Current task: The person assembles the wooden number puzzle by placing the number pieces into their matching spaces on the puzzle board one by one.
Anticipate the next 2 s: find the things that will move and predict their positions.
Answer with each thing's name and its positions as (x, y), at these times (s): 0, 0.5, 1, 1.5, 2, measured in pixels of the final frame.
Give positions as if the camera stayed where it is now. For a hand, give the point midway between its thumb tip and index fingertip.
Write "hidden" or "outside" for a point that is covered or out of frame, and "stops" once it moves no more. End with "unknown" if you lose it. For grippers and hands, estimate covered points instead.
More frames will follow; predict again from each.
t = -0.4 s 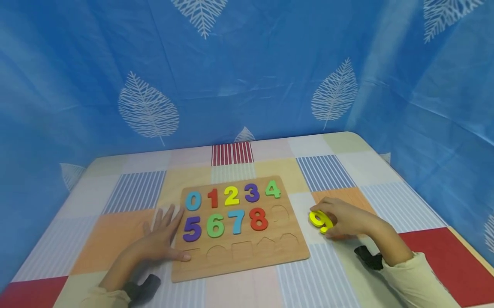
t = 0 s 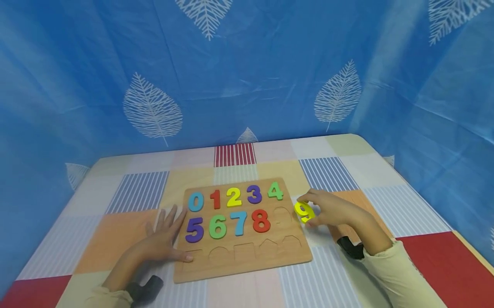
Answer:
yellow number 9 piece: (304, 211) (282, 205) (281, 210) (283, 215) (283, 216)
right hand: (304, 216) (282, 209) (280, 214) (282, 219) (282, 220)

